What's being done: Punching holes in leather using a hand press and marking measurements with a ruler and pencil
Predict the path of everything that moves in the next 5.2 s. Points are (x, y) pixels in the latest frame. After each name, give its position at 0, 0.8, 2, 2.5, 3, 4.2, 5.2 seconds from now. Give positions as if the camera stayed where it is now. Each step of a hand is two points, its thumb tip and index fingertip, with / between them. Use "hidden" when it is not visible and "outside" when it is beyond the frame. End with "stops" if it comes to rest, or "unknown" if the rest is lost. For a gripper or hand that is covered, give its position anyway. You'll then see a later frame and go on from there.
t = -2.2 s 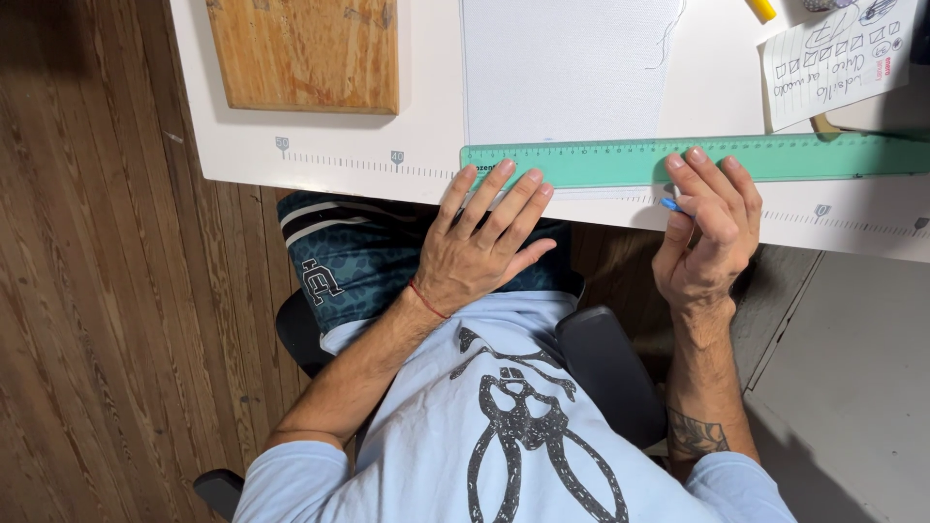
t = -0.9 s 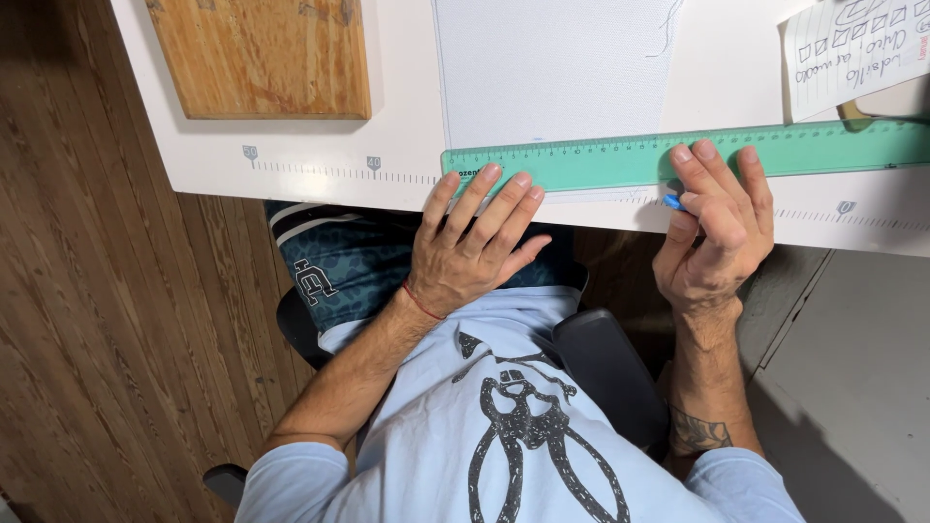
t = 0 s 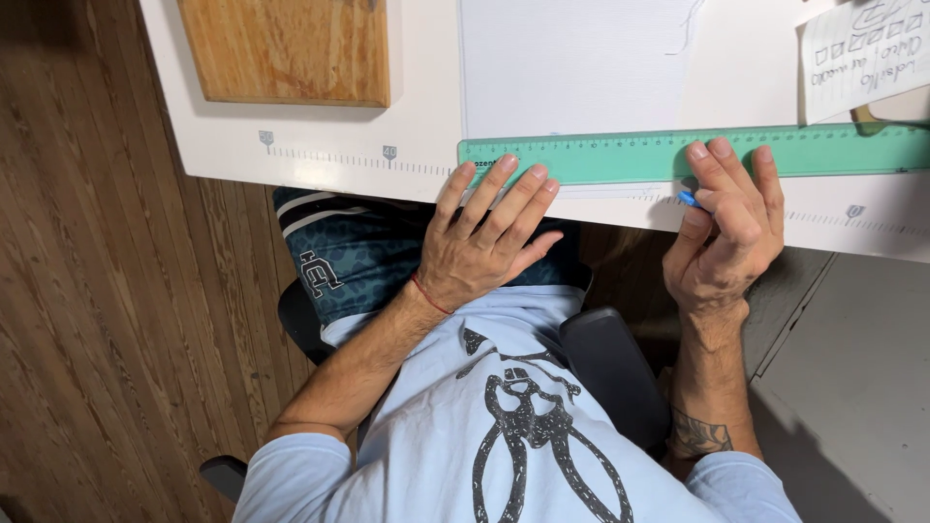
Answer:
green plastic ruler: (712, 154) (706, 162) (696, 169) stops
blue tailor's chalk: (689, 199) (731, 202) (613, 132) (616, 133) (612, 134) (568, 126) (546, 132)
right hand: (702, 213)/(702, 202) (746, 219)/(758, 198) (620, 122)/(610, 115) (618, 124)/(614, 116) (620, 121)/(610, 120) (563, 126)/(567, 112) (542, 128)/(539, 119)

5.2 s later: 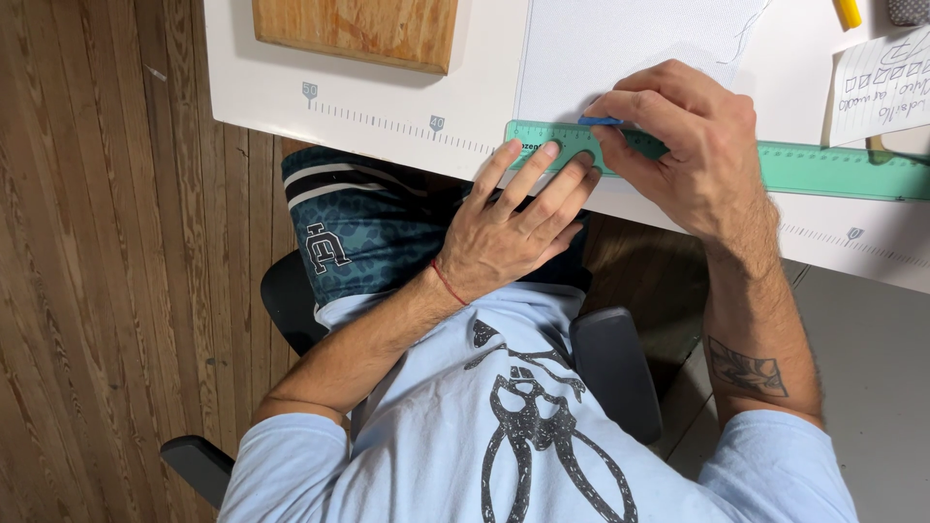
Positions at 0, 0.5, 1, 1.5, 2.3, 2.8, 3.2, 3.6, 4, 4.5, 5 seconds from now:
green plastic ruler: (764, 166) (764, 166) (764, 166) (747, 170) (798, 178) (798, 178) (880, 234) (850, 184) stops
blue tailor's chalk: (599, 121) (593, 121) (587, 122) (817, 72) (785, 64) stops
yellow-handled seam ripper: (846, 12) (846, 12) (846, 12) (846, 12) (846, 12) (820, 150) (802, 242) (661, 166) (626, 180) (621, 180) (628, 162)
white fabric piece: (628, 61) (628, 61) (628, 61) (628, 61) (628, 61) (606, 72) (614, 86) (620, 95) (628, 84) (634, 83) (642, 80)
left hand: (587, 214)/(595, 171) (586, 218)/(596, 171) (589, 217)/(597, 170) (577, 216)/(596, 180) (556, 185)/(550, 138) outside (555, 37)/outside (569, 44)/outside (555, 173)/(589, 69) (551, 165)/(593, 72) (554, 163)/(597, 73)
right hand: (591, 118)/(592, 108) (588, 117)/(584, 103) (579, 120)/(581, 107) (822, 63)/(855, 59) (854, 61)/(863, 38) (796, 138)/(759, 127) (803, 237)/(788, 194) (630, 147)/(647, 147) (606, 168)/(638, 181) (604, 172)/(617, 180) (608, 159)/(612, 162)

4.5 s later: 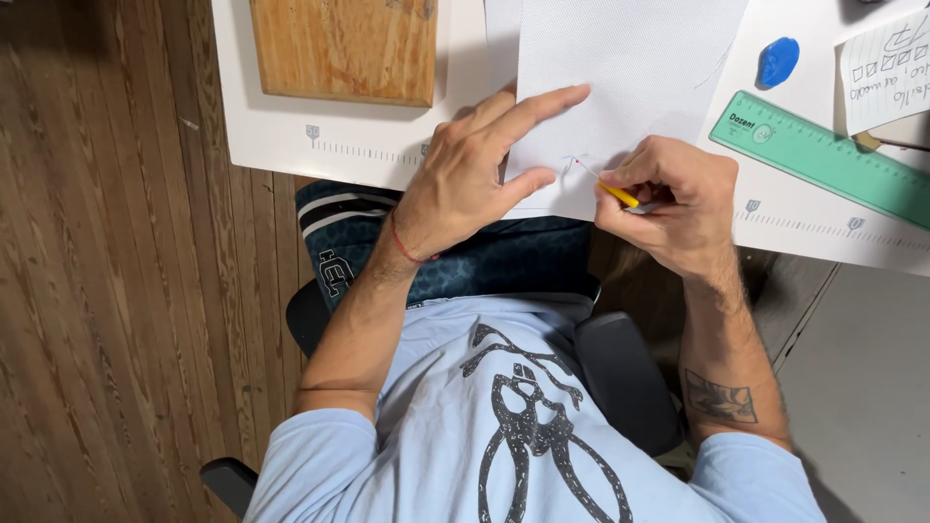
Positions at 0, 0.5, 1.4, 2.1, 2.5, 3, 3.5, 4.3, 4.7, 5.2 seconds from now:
yellow-handled seam ripper: (615, 190) (618, 173) (612, 163) (599, 193) (598, 199) (598, 197) (583, 181) (586, 182) (616, 158) (623, 129)
left hand: (549, 180)/(578, 88) (551, 178)/(581, 89) (557, 180)/(581, 85) (558, 181)/(578, 83) (561, 178)/(575, 82) (558, 163)/(577, 88) (556, 162)/(574, 87) (556, 164)/(572, 83) stops
right hand: (603, 183)/(615, 190) (605, 170)/(609, 173) (582, 166)/(589, 150) (581, 166)/(602, 190) (578, 161)/(600, 197) (587, 174)/(583, 164) (573, 174)/(585, 183) (577, 169)/(587, 177) (593, 161)/(599, 147) (594, 131)/(591, 125)

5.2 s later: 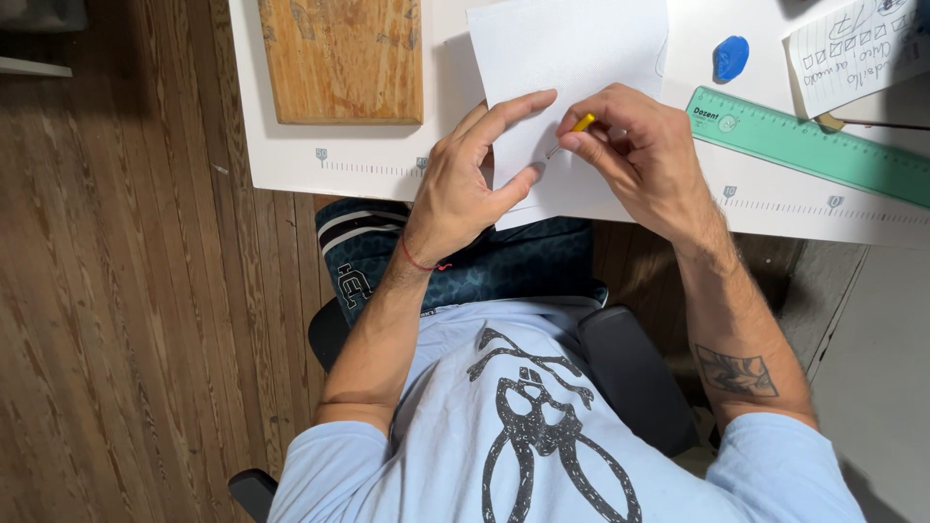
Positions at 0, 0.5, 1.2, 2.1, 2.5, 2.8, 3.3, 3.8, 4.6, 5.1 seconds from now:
yellow-handled seam ripper: (581, 126) (571, 128) (568, 129) (604, 117) (651, 172) (632, 174) (629, 174) (625, 169) (634, 163) (626, 163)
left hand: (535, 170)/(548, 95) (531, 170)/(545, 94) (533, 164)/(550, 94) (535, 164)/(546, 90) (528, 167)/(529, 107) (548, 152)/(545, 108) (540, 145)/(531, 95) stops
right hand: (562, 133)/(559, 129) (555, 140)/(555, 132) (553, 141)/(551, 139) (586, 130)/(586, 122) (628, 162)/(646, 165) (604, 168)/(624, 161) (604, 168)/(625, 165) (603, 164)/(619, 164) (598, 162)/(597, 151) (598, 165)/(599, 159)

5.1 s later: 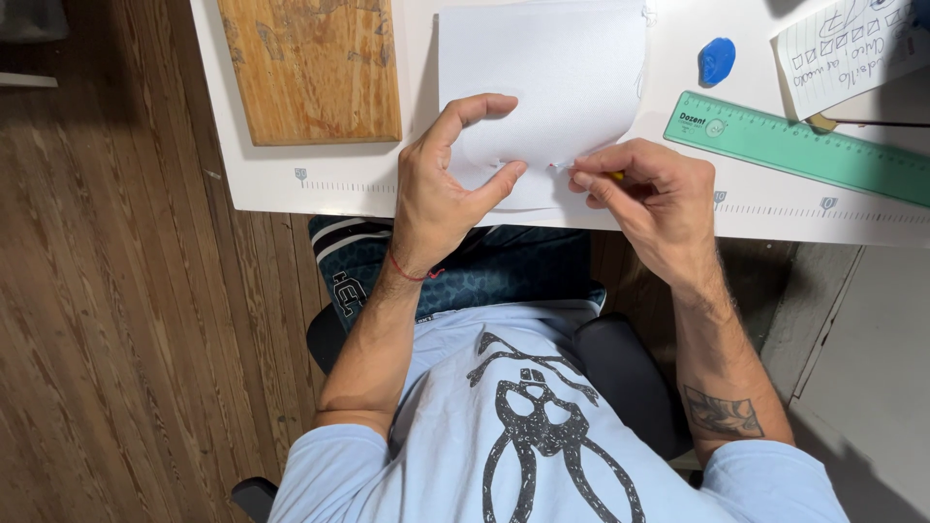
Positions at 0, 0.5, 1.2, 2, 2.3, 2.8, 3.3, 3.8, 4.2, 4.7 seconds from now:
yellow-handled seam ripper: (610, 174) (590, 203) (595, 199) (602, 208) (606, 207) (588, 162) (587, 181) (573, 189) (580, 170) (586, 163)
white fabric piece: (539, 106) (533, 111) (534, 112) (535, 112) (539, 115) (531, 105) (548, 109) (552, 111) (558, 100) (561, 96)
left hand: (521, 162)/(507, 105) (521, 166)/(504, 101) (538, 181)/(496, 97) (551, 190)/(530, 147) (564, 191)/(557, 159) (557, 184)/(542, 153) (558, 166)/(499, 141) (562, 162)/(437, 57) (565, 154)/(455, 53) (566, 146)/(462, 50)
right hand: (582, 176)/(583, 170) (574, 178)/(591, 201) (582, 170)/(585, 180) (578, 179)/(587, 182) (581, 177)/(591, 183) (574, 173)/(585, 163) (577, 184)/(592, 175) (566, 197)/(585, 198) (575, 184)/(594, 189) (583, 179)/(595, 178)

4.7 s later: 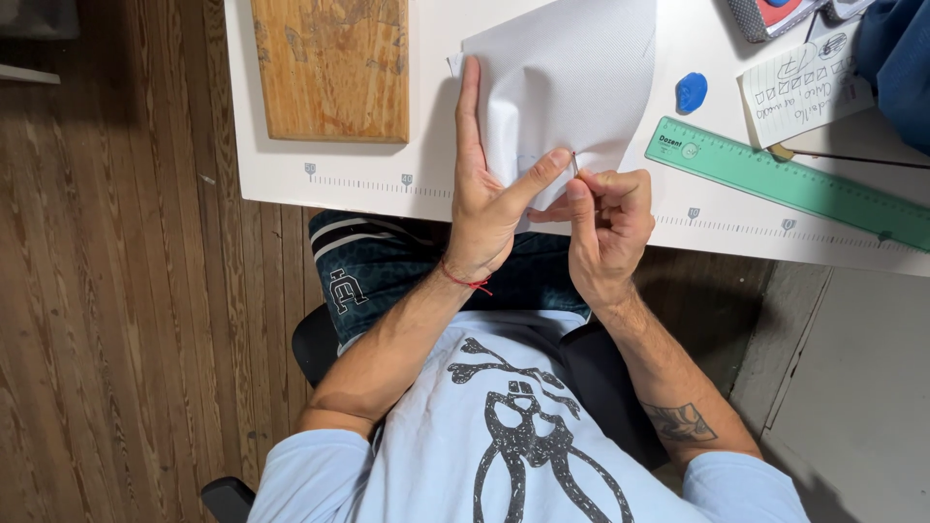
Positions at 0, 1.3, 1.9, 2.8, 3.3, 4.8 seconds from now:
yellow-handled seam ripper: (578, 171) (582, 170) (584, 164) (622, 136) (601, 136) (813, 104)
white fabric piece: (559, 108) (565, 107) (569, 109) (568, 120) (552, 131) (526, 152)
left hand: (563, 151)/(474, 63) (567, 153)/(488, 62) (568, 158)/(491, 58) (577, 182)/(500, 68) (569, 180)/(499, 73) (504, 219)/(499, 144)
right hand: (576, 185)/(586, 185) (577, 186)/(589, 186) (589, 178)/(599, 182) (610, 141)/(603, 108) (588, 146)/(571, 125) (802, 88)/(810, 95)

